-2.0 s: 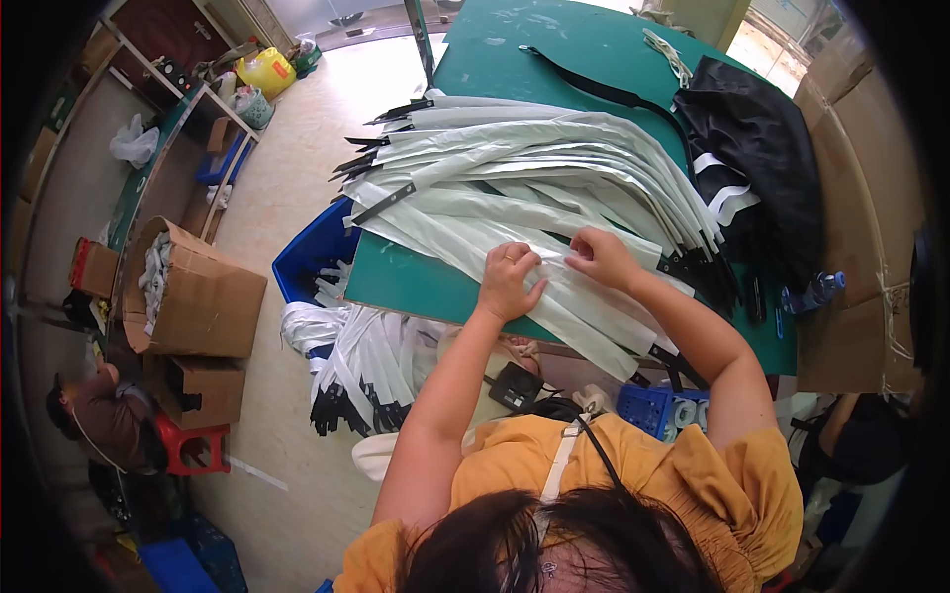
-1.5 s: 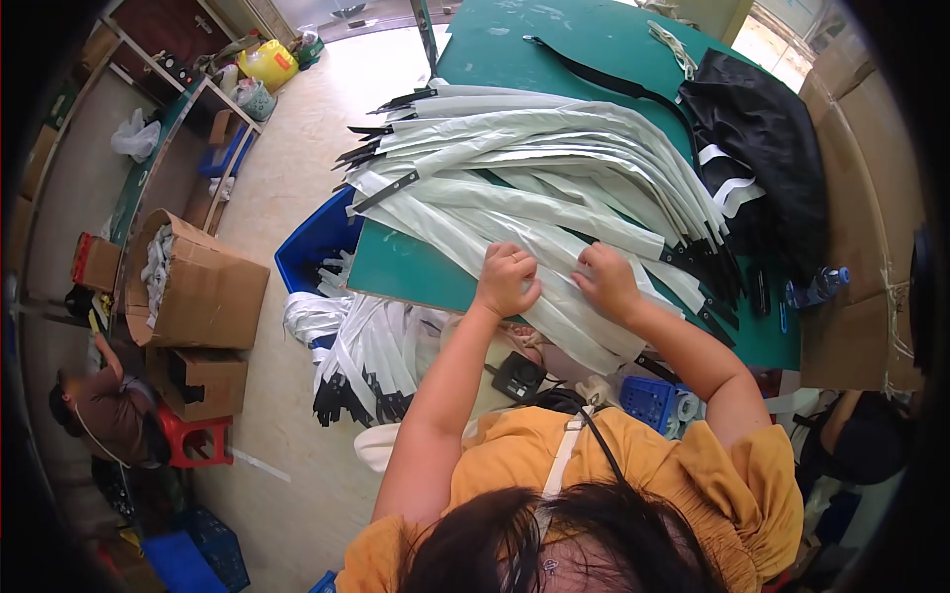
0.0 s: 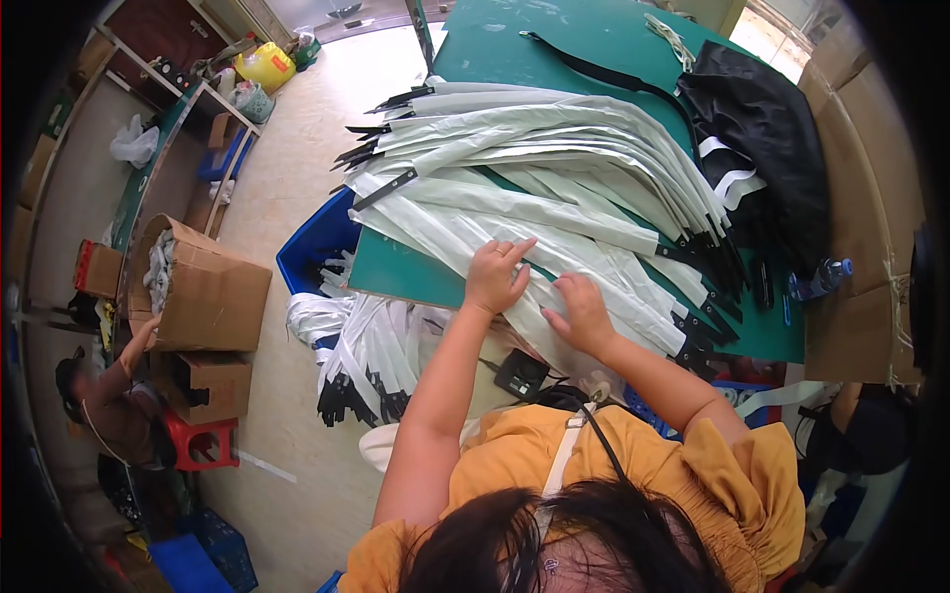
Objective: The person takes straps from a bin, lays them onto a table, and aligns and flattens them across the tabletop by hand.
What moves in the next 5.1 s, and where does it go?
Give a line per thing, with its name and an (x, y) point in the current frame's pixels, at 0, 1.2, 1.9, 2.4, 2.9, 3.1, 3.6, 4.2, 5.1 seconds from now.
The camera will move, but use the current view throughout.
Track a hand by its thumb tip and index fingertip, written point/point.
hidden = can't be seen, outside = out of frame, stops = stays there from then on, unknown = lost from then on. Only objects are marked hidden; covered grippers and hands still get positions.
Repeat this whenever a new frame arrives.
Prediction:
pile of white straps with black tips: (537, 234) (538, 229) (519, 226) (532, 194) (558, 142) (535, 146) (538, 136) stops
left hand: (527, 266)/(531, 249) (526, 270)/(529, 253) (509, 259)/(467, 245) (456, 197)/(402, 205) (477, 155)/(458, 158) (467, 184)/(436, 178) (482, 431)/(477, 424) (416, 384)/(396, 384) (406, 389)/(393, 386)
right hand: (551, 308)/(561, 280) (554, 294)/(558, 277) (509, 332)/(505, 286) (619, 302)/(588, 274) (647, 210)/(620, 187) (635, 241)/(619, 225) (488, 381)/(492, 377) (434, 383)/(443, 382) (411, 347)/(411, 348)

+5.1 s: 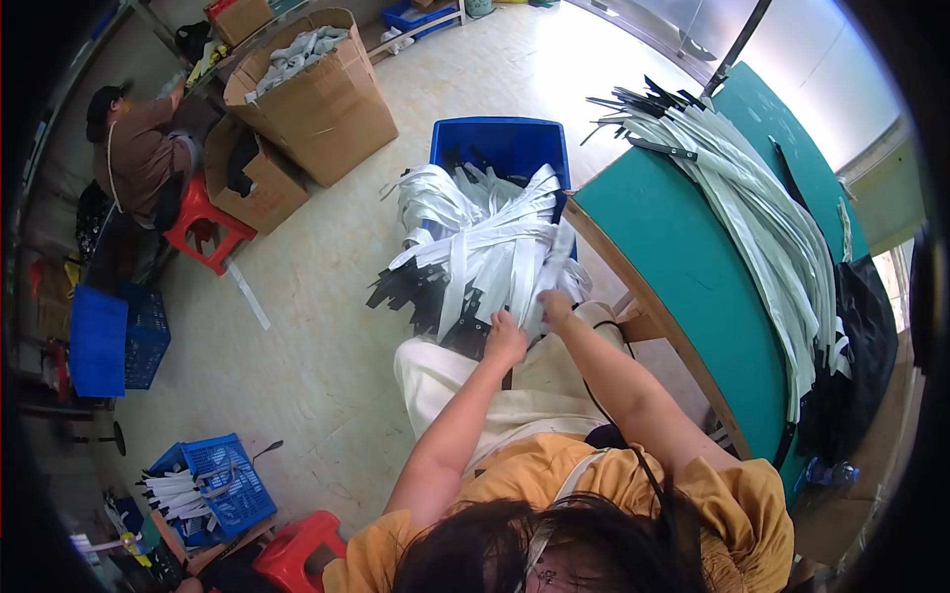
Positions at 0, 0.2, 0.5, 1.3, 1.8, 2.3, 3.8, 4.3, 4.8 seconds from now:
white strap with black tips: (554, 267) (535, 291) (571, 289) (784, 216) (746, 210) (744, 213) hidden hidden hidden
pair of white straps with black tips: hidden hidden hidden hidden hidden (526, 281) (540, 271) (565, 275) (630, 64)
left hand: (519, 330)/(504, 318) (541, 338)/(525, 328) (557, 359)/(584, 343) (695, 121)/(685, 132) (483, 266)/(466, 264) (480, 295)/(468, 287) (539, 308)/(523, 311) (461, 300)/(438, 296) (464, 312)/(442, 301)
right hand: (537, 295)/(534, 296) (535, 296)/(526, 305) (560, 302)/(555, 303) (851, 335)/(849, 325) (792, 304)/(807, 292) (607, 370)/(598, 351) (532, 288)/(524, 300) (570, 288)/(571, 291) unknown

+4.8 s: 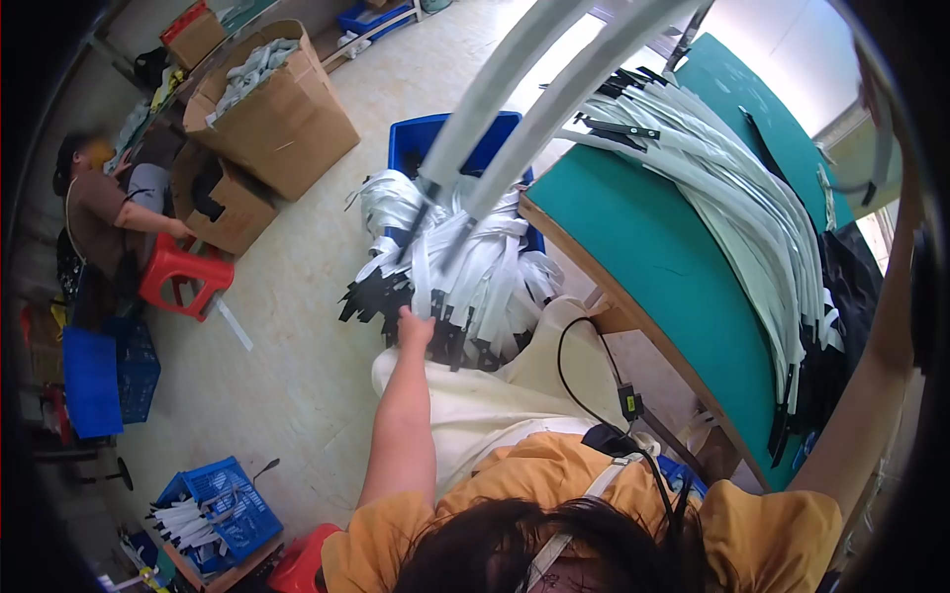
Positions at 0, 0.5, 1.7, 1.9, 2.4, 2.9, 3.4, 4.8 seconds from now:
pair of white straps with black tips: (572, 44) (714, 193) (707, 201) stops
white strap with black tips: hidden (420, 264) (472, 239) (473, 237) (476, 247) (509, 313) (710, 156) (722, 173)
left hand: (431, 319)/(409, 310) (425, 312)/(421, 311) (406, 260)/(404, 244) (402, 253)/(399, 243) (505, 337)/(506, 335) (484, 296)/(533, 288) (604, 70)/(617, 79) (520, 298)/(494, 289)

